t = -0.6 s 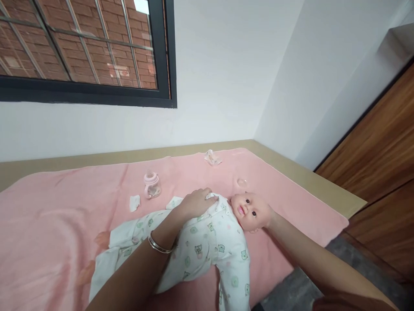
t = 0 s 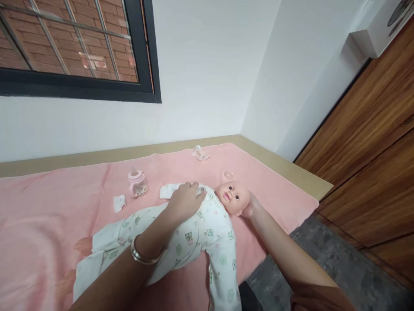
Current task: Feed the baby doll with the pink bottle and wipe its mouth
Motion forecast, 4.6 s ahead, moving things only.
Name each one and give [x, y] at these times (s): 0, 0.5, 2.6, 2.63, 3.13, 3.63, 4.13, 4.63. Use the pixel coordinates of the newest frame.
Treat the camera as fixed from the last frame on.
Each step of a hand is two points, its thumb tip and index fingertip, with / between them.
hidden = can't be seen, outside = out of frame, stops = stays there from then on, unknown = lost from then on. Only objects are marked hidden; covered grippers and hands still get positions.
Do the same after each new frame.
baby doll in white printed onesie: [184, 232] [180, 224] [180, 224] [180, 224] [180, 224] [180, 224] [180, 224] [188, 227]
pink baby bottle: [137, 183] [137, 183] [208, 169] stops
left hand: [203, 194]/[198, 188] [183, 245]/[188, 224] [177, 241]/[178, 218] [177, 241]/[178, 218] [176, 242]/[177, 217] [177, 241]/[178, 217] [178, 227]/[175, 216] [200, 199]/[196, 193]
right hand: [232, 185]/[222, 190] [240, 170]/[239, 166] [210, 167]/[210, 164] [210, 167]/[210, 164] [211, 161]/[211, 152] [225, 172]/[226, 169] [232, 167]/[234, 158] unknown

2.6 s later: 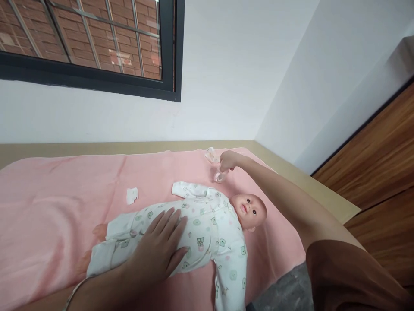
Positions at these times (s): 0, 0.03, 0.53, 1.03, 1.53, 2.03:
baby doll in white printed onesie: [189, 230] [189, 230] [189, 230] [189, 230] [189, 230] [198, 233]
left hand: [185, 244]/[188, 221] [185, 245]/[188, 221] [183, 245]/[187, 220] [185, 245]/[188, 220] [187, 231]/[185, 219] [212, 204]/[207, 198]
right hand: [224, 171]/[224, 168] [224, 172]/[224, 168] [226, 166]/[226, 157] [238, 178]/[238, 175] [247, 174]/[249, 165] unknown

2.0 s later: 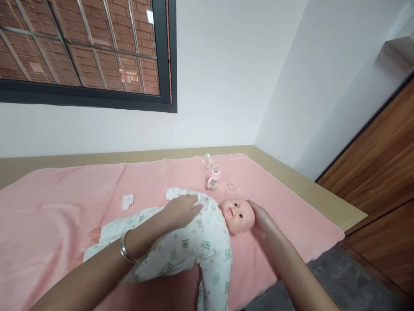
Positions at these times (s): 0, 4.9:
pink baby bottle: [213, 179] [204, 193]
left hand: [201, 209]/[198, 203] [202, 179]/[211, 181]

